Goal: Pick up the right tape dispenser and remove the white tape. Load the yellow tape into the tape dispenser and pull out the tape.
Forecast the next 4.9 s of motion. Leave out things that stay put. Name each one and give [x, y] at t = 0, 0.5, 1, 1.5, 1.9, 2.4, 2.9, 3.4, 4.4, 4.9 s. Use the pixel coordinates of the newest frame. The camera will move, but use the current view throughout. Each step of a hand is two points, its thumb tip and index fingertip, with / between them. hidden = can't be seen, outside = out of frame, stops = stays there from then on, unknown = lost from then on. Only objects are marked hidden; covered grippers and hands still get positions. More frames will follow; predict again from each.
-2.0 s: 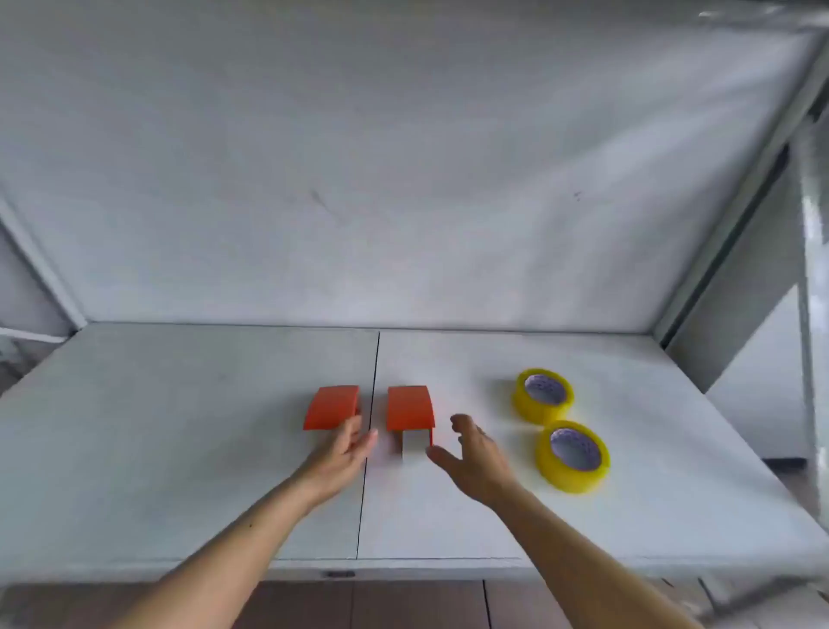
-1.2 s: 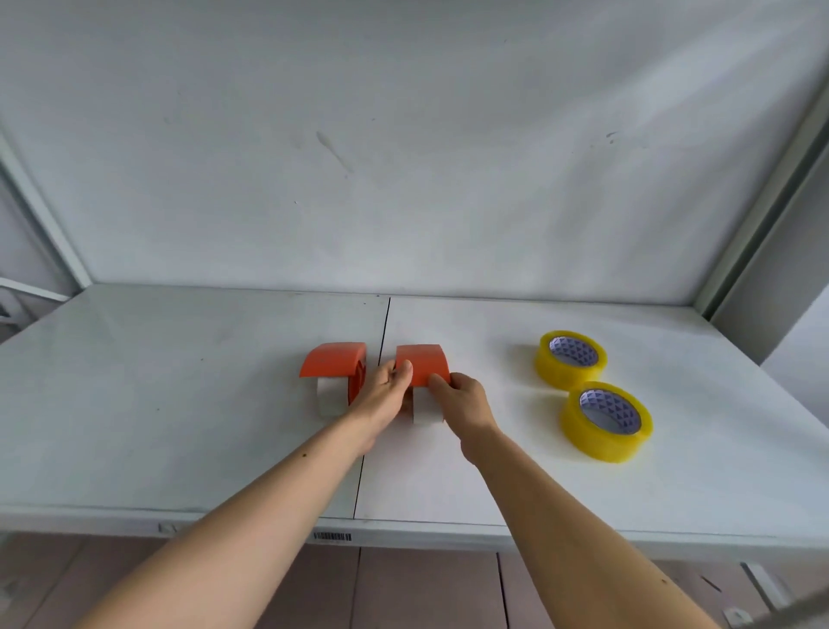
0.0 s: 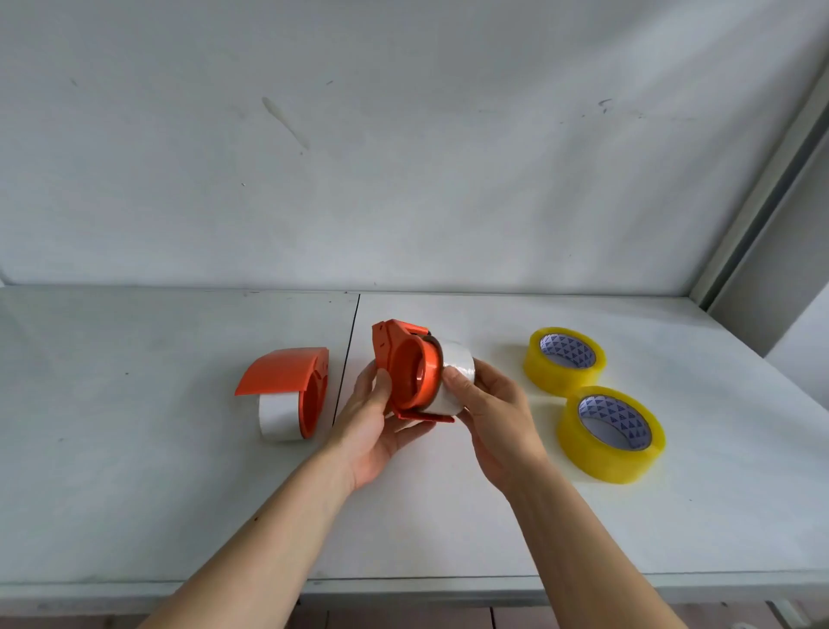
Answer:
orange tape dispenser: [405, 367] [414, 374] [415, 390] [411, 387] [407, 382] [410, 380] [410, 372] [413, 376] [410, 391] [409, 417]
white tape roll: [452, 376] [450, 376] [463, 369] [437, 363] [472, 368] [493, 372] stops
yellow tape roll: [611, 433] [611, 433] [611, 433] [611, 433] [611, 433] [611, 433] [611, 433] [612, 427] [454, 363] [423, 358]
left hand: [386, 362]/[407, 358] [396, 372]/[385, 354] [390, 393]/[392, 366] [400, 357]/[419, 355] [389, 350]/[405, 355] [389, 343]/[401, 338] [398, 346]/[398, 333] [402, 353]/[400, 341] [392, 354]/[409, 352] [392, 348]/[415, 349]
right hand: [444, 375]/[439, 361] [440, 373]/[436, 362] [461, 346]/[452, 346] [430, 350]/[423, 342] [494, 360]/[486, 354] [498, 366]/[493, 361] [517, 392]/[541, 382] [587, 434]/[593, 413] [466, 353]/[462, 350] [439, 351]/[424, 342]

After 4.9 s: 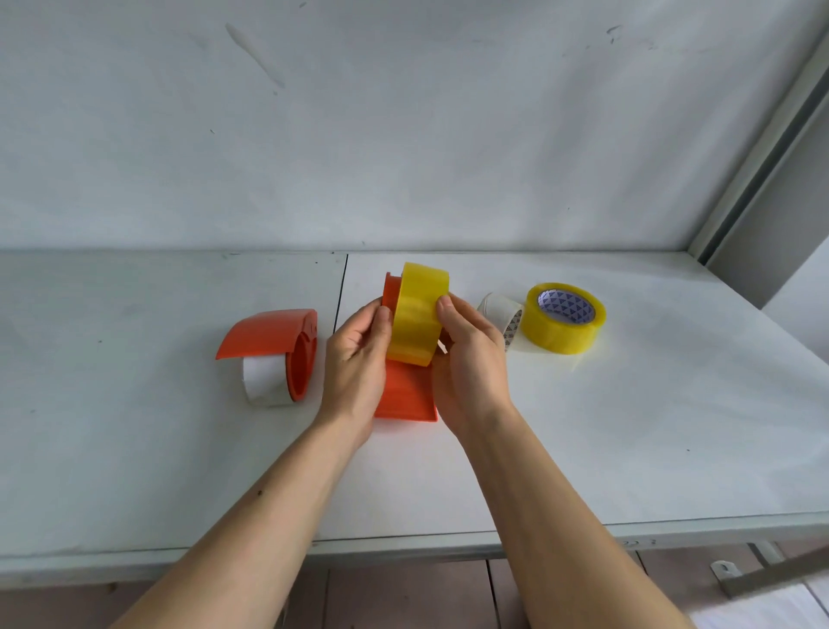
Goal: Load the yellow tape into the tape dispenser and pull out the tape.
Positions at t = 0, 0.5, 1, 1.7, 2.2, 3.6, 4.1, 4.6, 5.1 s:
orange tape dispenser: [404, 376] [405, 384] [397, 399] [410, 382] [409, 384] [411, 402] [422, 398] [433, 408] [413, 418]
yellow tape roll: [418, 314] [404, 318] [401, 343] [383, 363] [386, 368] [385, 375] [386, 382] [395, 396] [369, 420]
left hand: [384, 304]/[409, 305] [386, 296]/[410, 314] [378, 323]/[398, 347] [347, 303]/[353, 341] [339, 310]/[332, 360] [408, 361]/[374, 335] [405, 359]/[381, 341] [402, 394]/[394, 354] [375, 426]/[381, 379]
right hand: [435, 307]/[419, 297] [411, 323]/[419, 311] [402, 358]/[413, 346] [431, 318]/[425, 343] [418, 327]/[433, 366] [443, 350]/[441, 375] [454, 370]/[455, 397] [481, 362]/[482, 392] [502, 335]/[509, 357]

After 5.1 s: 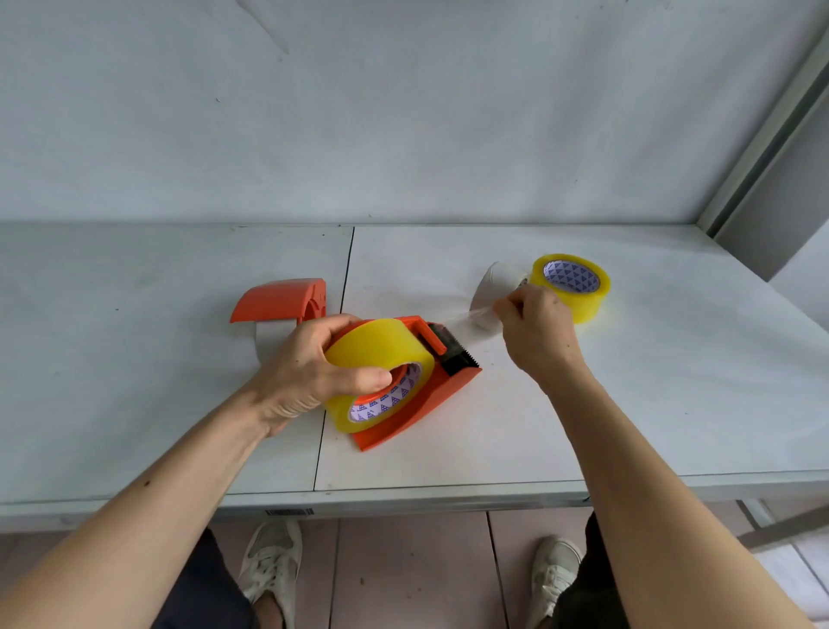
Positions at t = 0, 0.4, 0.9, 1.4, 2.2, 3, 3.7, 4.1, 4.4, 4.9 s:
orange tape dispenser: [421, 376] [412, 380] [406, 346] [415, 329] [398, 275] [428, 284] [406, 262] [386, 281] [386, 288] [382, 293]
yellow tape roll: [380, 375] [359, 381] [339, 347] [347, 329] [349, 278] [391, 289] [407, 308] [421, 311] [422, 315] [419, 317]
left hand: [386, 381]/[390, 340] [365, 408]/[374, 346] [315, 308]/[338, 311] [291, 279]/[343, 300] [288, 241]/[333, 245] [373, 274]/[396, 275] [395, 319]/[420, 343] [404, 354]/[386, 347] [399, 355]/[378, 340] [400, 352]/[378, 344]
right hand: [508, 302]/[514, 322] [544, 287]/[548, 311] [522, 294]/[518, 281] [509, 276]/[508, 279] [490, 295]/[488, 305] [459, 302]/[433, 305] [402, 269]/[425, 255] [394, 275]/[410, 275] [383, 278]/[402, 273] [368, 262]/[408, 275]

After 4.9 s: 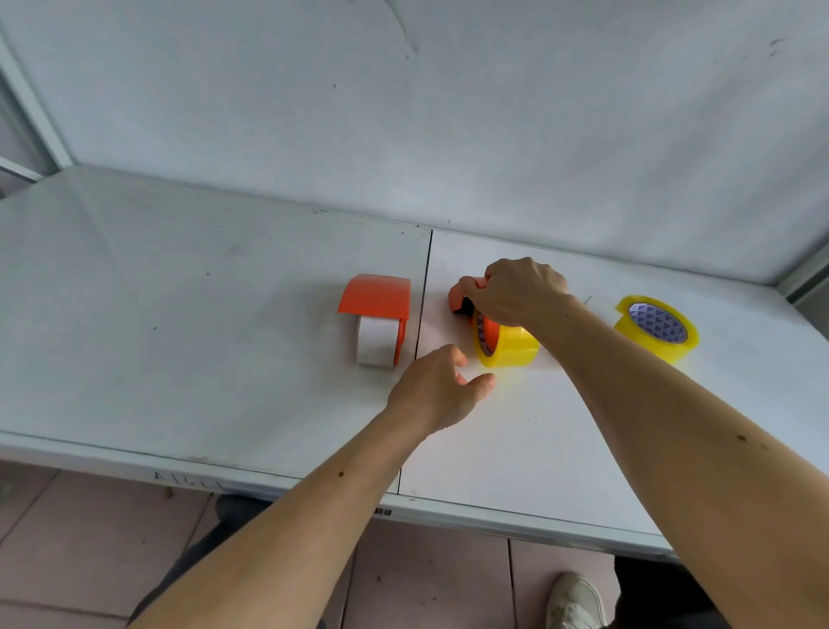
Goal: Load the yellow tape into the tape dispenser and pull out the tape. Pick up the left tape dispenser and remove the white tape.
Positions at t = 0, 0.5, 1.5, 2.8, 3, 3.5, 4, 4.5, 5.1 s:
orange tape dispenser: [471, 306] [483, 311] [467, 306] [471, 306] [476, 312] [486, 328] [494, 343] [545, 331] [545, 331]
yellow tape roll: [505, 337] [512, 338] [503, 335] [506, 332] [511, 339] [522, 357] [530, 375] [545, 363] [545, 363]
left hand: [492, 371]/[462, 357] [496, 372]/[466, 362] [491, 373]/[464, 364] [485, 373]/[459, 368] [485, 373]/[458, 367] [487, 376]/[460, 372] [487, 385]/[464, 373] [389, 321]/[379, 326] [368, 291]/[355, 273]
right hand: [467, 275]/[499, 293] [442, 284]/[486, 310] [467, 297]/[473, 280] [470, 292]/[487, 279] [479, 296]/[496, 288] [481, 315]/[495, 301] [490, 317]/[495, 322] [456, 265]/[485, 302] [399, 297]/[393, 317]

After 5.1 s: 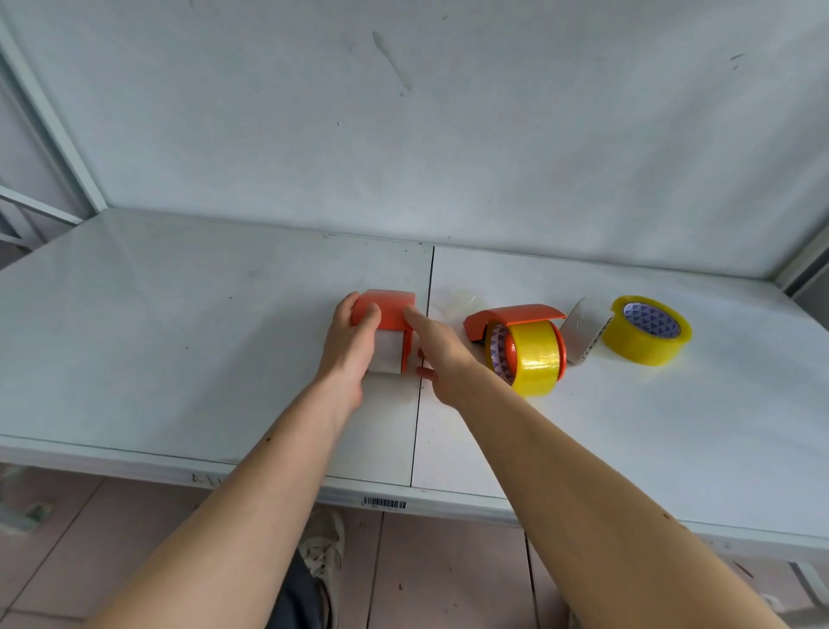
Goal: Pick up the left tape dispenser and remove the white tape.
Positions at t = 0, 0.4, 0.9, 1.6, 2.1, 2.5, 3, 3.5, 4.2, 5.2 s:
orange tape dispenser: [386, 314] [412, 302] [416, 298] [404, 307] [396, 306] [402, 304] [403, 336] [391, 329] [381, 316] [600, 270]
white tape roll: [387, 350] [414, 347] [418, 356] [432, 321] [435, 308] [454, 300] [445, 311] [435, 309] [438, 317] [638, 383]
left hand: [376, 303]/[363, 288] [394, 319]/[375, 286] [382, 284]/[401, 291] [387, 284]/[427, 308] [376, 299]/[399, 296] [373, 300]/[389, 296] [401, 291]/[400, 308] [391, 305]/[375, 308] [382, 306]/[386, 313] [596, 262]/[617, 280]
right hand: [404, 307]/[400, 327] [420, 303]/[452, 302] [430, 311]/[452, 275] [411, 319]/[437, 281] [419, 317]/[439, 272] [454, 271]/[466, 252] [443, 280]/[454, 262] [446, 282]/[454, 266] [448, 279]/[456, 276] [640, 414]/[617, 382]

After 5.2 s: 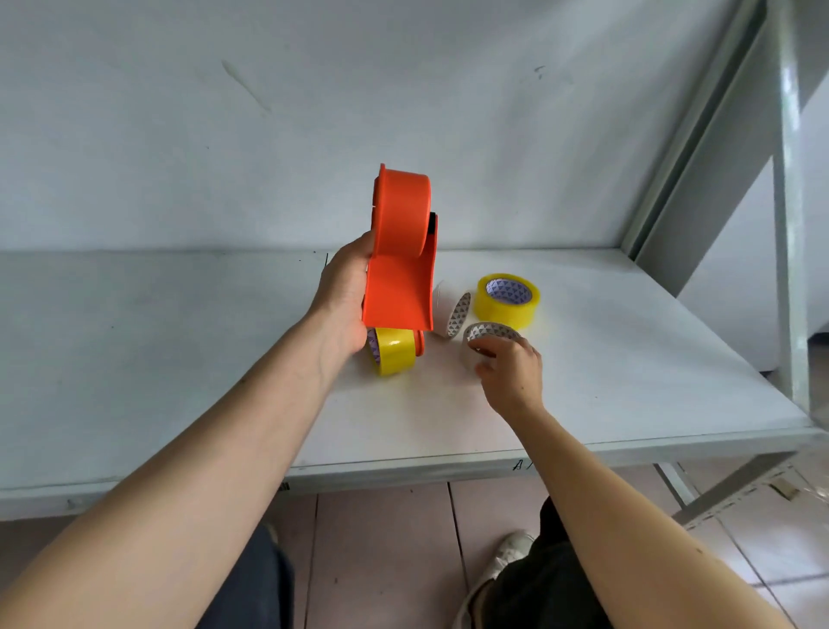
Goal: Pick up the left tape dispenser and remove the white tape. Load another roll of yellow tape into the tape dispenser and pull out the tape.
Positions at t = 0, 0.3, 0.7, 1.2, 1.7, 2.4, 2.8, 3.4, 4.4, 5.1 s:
orange tape dispenser: [402, 250] [419, 238] [407, 225] [343, 237] [276, 301] [270, 295] [269, 297] [280, 291] [292, 292] [285, 281]
yellow tape roll: [506, 300] [506, 300] [506, 295] [458, 217] [335, 258] [308, 288] [305, 303] [313, 316] [268, 335] [275, 329]
left hand: [397, 244]/[407, 256] [416, 231]/[427, 245] [407, 215]/[413, 226] [339, 227]/[344, 230] [259, 293]/[267, 277] [268, 285]/[242, 274] [282, 297]/[251, 273] [295, 308]/[268, 276] [256, 342]/[282, 290] [262, 322]/[277, 276]
right hand: [488, 369]/[470, 345] [496, 310]/[503, 303] [489, 304]/[496, 313] [471, 220]/[460, 222] [353, 262]/[342, 274] [322, 282]/[306, 286] [329, 275]/[304, 277] [322, 274]/[289, 289] [305, 280]/[316, 310] [263, 353]/[267, 329]

